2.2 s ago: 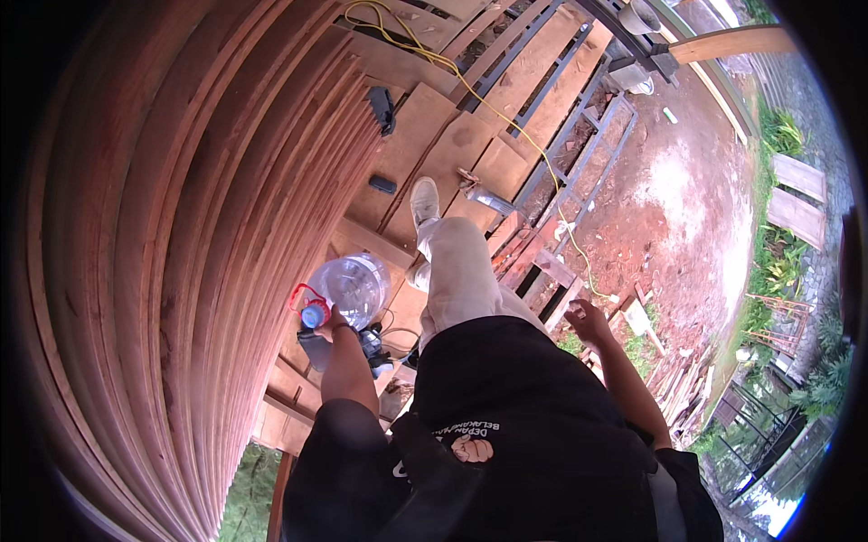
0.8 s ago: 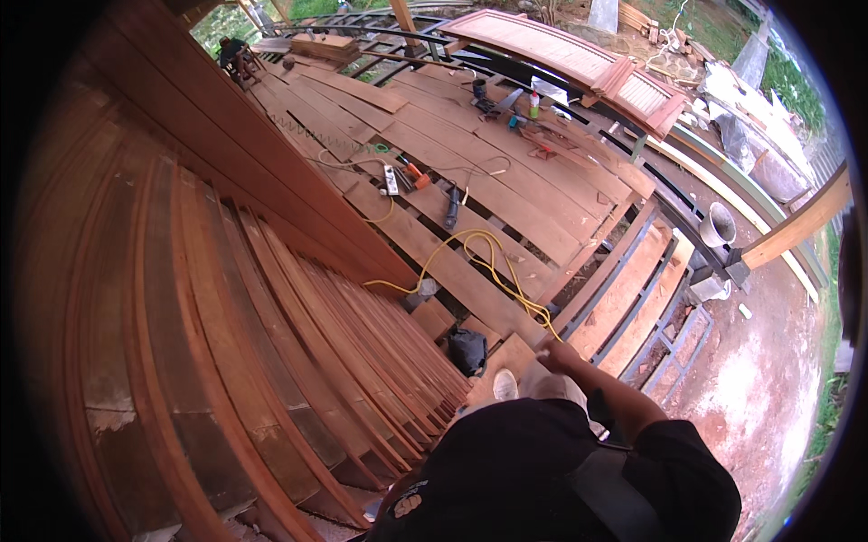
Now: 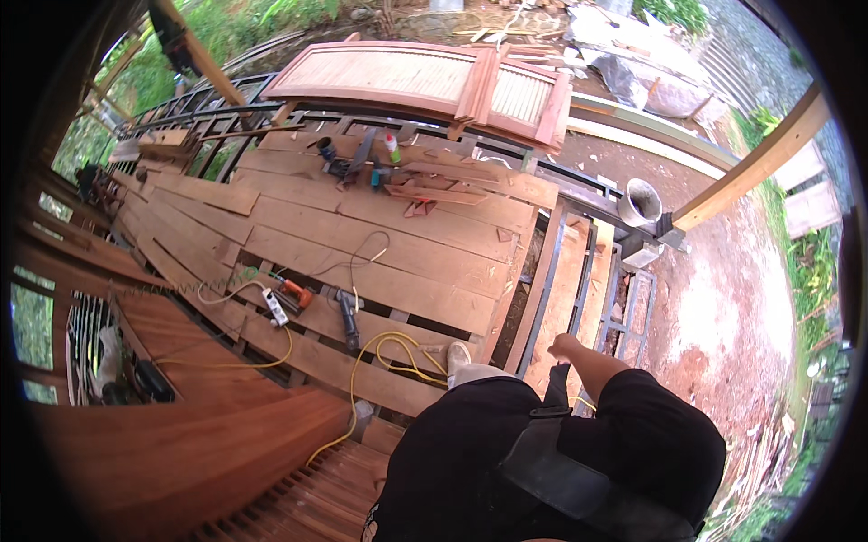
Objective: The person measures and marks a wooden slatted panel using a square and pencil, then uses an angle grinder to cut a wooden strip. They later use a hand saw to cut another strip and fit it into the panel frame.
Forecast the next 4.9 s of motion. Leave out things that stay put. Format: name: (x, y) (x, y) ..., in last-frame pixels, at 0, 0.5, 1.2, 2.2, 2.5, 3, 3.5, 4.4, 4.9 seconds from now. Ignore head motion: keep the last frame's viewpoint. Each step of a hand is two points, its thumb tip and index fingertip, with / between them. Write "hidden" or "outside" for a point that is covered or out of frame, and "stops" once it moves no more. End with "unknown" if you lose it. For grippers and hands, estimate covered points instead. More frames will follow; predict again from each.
steel try square with teal handle: (381, 175) (381, 175) (381, 175) (381, 175) (381, 175) (381, 185) (383, 170) (561, 217) (571, 187)
flat reddish wooden board: (553, 110) (553, 110) (553, 110) (553, 110) (553, 110) (553, 110) (553, 110) (568, 115) (569, 119)
dark pencil: hidden hidden hidden hidden hidden (443, 230) (435, 201) hidden hidden
left hand: (378, 440)/(380, 441) (442, 174)/(454, 166) (416, 103)/(420, 101) (365, 199)/(363, 206) (371, 184)/(368, 191) (383, 189)/(374, 191) (370, 174)/(369, 170) (553, 134)/(538, 119) (565, 148)/(547, 128)
right hand: (545, 350)/(554, 354) (502, 311)/(505, 314) (511, 255)/(512, 260) outside (473, 175)/(474, 174) (440, 231)/(442, 229) (433, 197)/(435, 203) (534, 216)/(529, 214) (549, 179)/(544, 182)

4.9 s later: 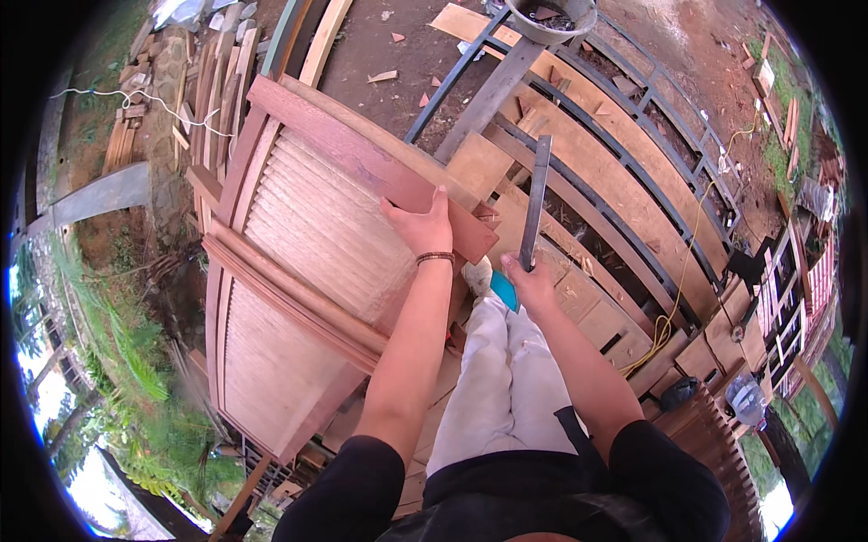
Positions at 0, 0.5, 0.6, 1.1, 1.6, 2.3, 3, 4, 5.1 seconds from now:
steel try square with teal handle: (533, 217) (533, 199) (536, 199) (543, 202) (545, 201) (546, 199) (553, 199) (547, 200) (457, 238)
flat reddish wooden board: (374, 165) (357, 147) (361, 142) (384, 151) (395, 151) (391, 150) (374, 142) (383, 148) (371, 152)
left hand: (439, 187)/(378, 199) (392, 136)/(328, 156) (392, 133)/(326, 153) (387, 133)/(321, 154) (380, 129)/(320, 151) (378, 133)/(324, 151) (388, 134)/(335, 152) (381, 135)/(329, 150) (490, 345)/(487, 321)
right hand: (509, 261)/(509, 268) (502, 244)/(503, 257) (503, 243)/(504, 256) (497, 245)/(495, 247) (496, 239)/(493, 244) (498, 239)/(496, 244) (509, 240)/(510, 247) (500, 239)/(499, 243) (482, 302)/(476, 311)

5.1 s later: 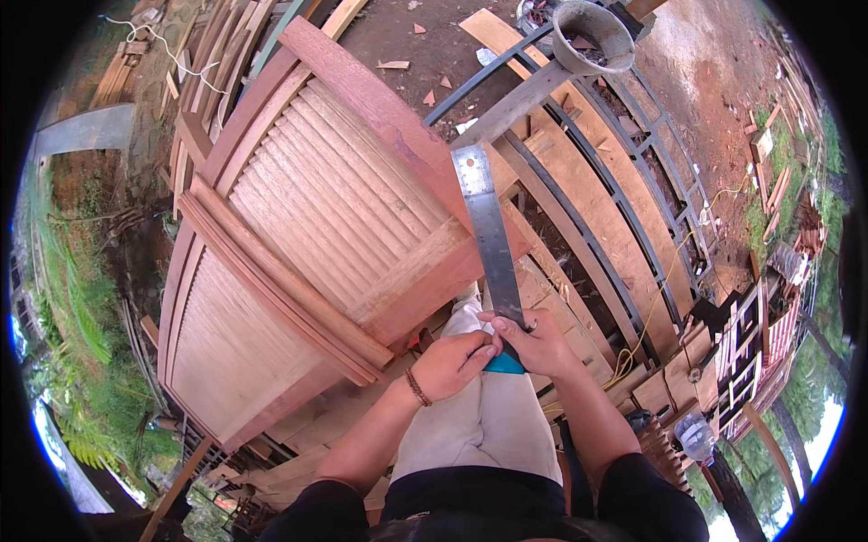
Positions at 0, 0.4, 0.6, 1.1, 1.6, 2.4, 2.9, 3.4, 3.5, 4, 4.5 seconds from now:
steel try square with teal handle: (494, 251) (385, 181) (401, 171) (407, 176) (407, 172) (409, 172) (397, 196) (382, 196) (383, 195) (383, 196) (390, 190)
flat reddish wooden board: (407, 130) (407, 130) (407, 130) (420, 151) (419, 147) (425, 148) (413, 151) (404, 164) (403, 165) (407, 169) (402, 142)
dark pencil: (529, 327) (565, 233) (563, 261) (547, 257) (545, 256) (542, 261) (513, 288) (505, 289) (504, 289) (510, 290) (523, 281)
left hand: (493, 362)/(490, 337) (431, 251)/(420, 240) (440, 242)/(431, 232) (447, 240)/(437, 227) (450, 239)/(438, 226) (446, 240)/(434, 225) (429, 247)/(414, 234) (415, 249)/(401, 235) (414, 249)/(400, 235) (420, 252)/(405, 238) (432, 255)/(421, 239)
right hand: (495, 318)/(482, 326) (540, 221)/(542, 212) (542, 247)/(549, 232) (524, 244)/(534, 225) (524, 244)/(530, 224) (516, 251)/(525, 234) (490, 268)/(495, 261) (482, 268)/(485, 269) (482, 269)/(484, 271) (488, 270)/(490, 275) (497, 269)/(499, 270)

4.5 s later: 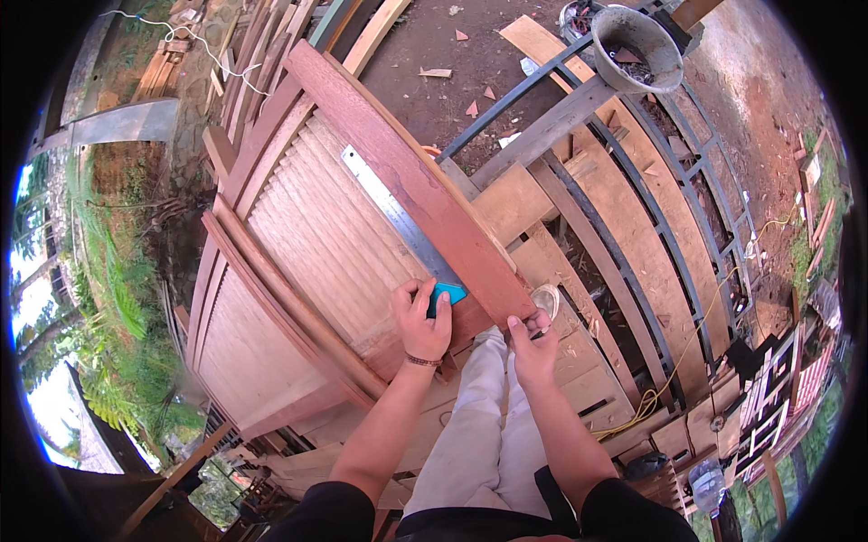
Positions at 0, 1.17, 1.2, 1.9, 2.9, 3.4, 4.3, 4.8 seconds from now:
steel try square with teal handle: (404, 226) (402, 227) (394, 239) (403, 428) (379, 191) (386, 143) (380, 145) (379, 145)
flat reddish wooden board: (414, 179) (413, 158) (413, 158) (413, 158) (413, 158) (413, 158) (414, 137) (417, 137)
dark pencil: (536, 333) (602, 325) (598, 327) (411, 451) (424, 211) (495, 159) (487, 183) (487, 181)
left hand: (444, 297)/(433, 280) (450, 300)/(437, 289) (445, 307)/(434, 297) (309, 440)/(346, 445) (349, 171)/(353, 167) (347, 124)/(349, 124) stops
right hand: (510, 319)/(513, 318) (574, 314)/(576, 309) (571, 317)/(572, 307) (432, 443)/(426, 428) (397, 225)/(404, 228) (469, 151)/(475, 143) (466, 183)/(470, 163) (465, 182)/(469, 162)

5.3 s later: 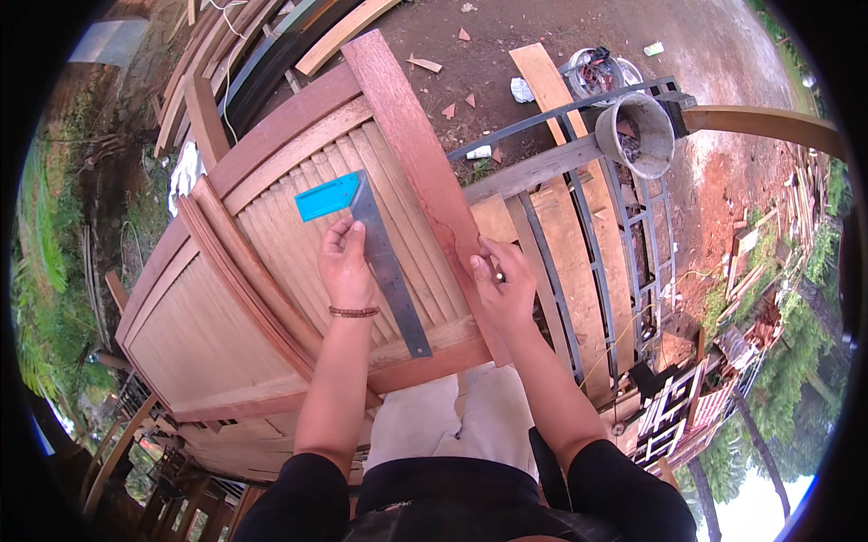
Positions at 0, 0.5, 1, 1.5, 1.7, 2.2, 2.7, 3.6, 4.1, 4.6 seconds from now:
steel try square with teal handle: (381, 255) (379, 307) (498, 441) (568, 327) (546, 246) (439, 271) (454, 230) (465, 235) (493, 225) (482, 226)
flat reddish wooden board: (437, 183) (458, 272) stops
dark pencil: (495, 268) (530, 397) (584, 381) (638, 361) (612, 305) (518, 285) (504, 284) (501, 283) stops
left hand: (357, 221)/(354, 214) (364, 268)/(364, 261) (507, 430)/(510, 426) (415, 329)/(405, 308) (422, 324)/(408, 303) (416, 332)/(402, 312) (444, 336)/(422, 305) (467, 336)/(464, 307) stops
right hand: (474, 265)/(483, 244) (520, 396)/(520, 384) (532, 418)/(528, 405) (619, 357)/(615, 355) (595, 301)/(591, 299) (504, 292)/(502, 291) (488, 288)/(488, 283) (479, 285)/(475, 281) stops

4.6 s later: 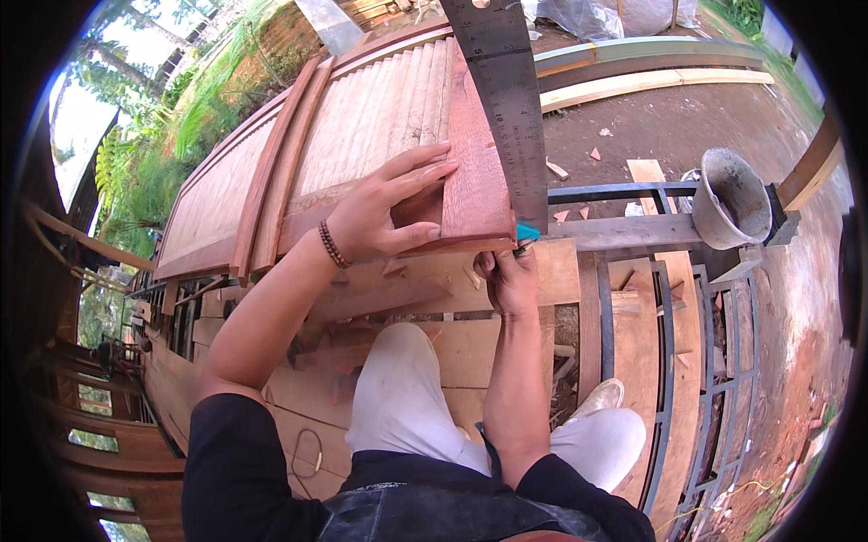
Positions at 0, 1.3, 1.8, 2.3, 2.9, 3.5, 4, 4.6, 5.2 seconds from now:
steel try square with teal handle: (513, 115) outside (483, 10) (470, 8) (476, 15) (486, 13) (491, 12) (496, 10) outside
flat reddish wooden board: (472, 149) (468, 131) (458, 127) (465, 112) (468, 113) (470, 118) (474, 120) (479, 125) (480, 128)
left hand: (437, 233)/(454, 164) (495, 77)/(463, 52) (480, 95)/(459, 58) (484, 101)/(463, 62) (492, 100)/(469, 59) (498, 97)/(471, 59) (502, 93)/(472, 57) stops
right hand: (498, 237)/(495, 236) (566, 57)/(565, 61) (498, 56)/(499, 58) (484, 55)/(484, 57) (488, 61)/(484, 60) (489, 68)/(483, 63) (492, 69)/(485, 65) (490, 68)/(485, 63) (541, 35)/(543, 37)

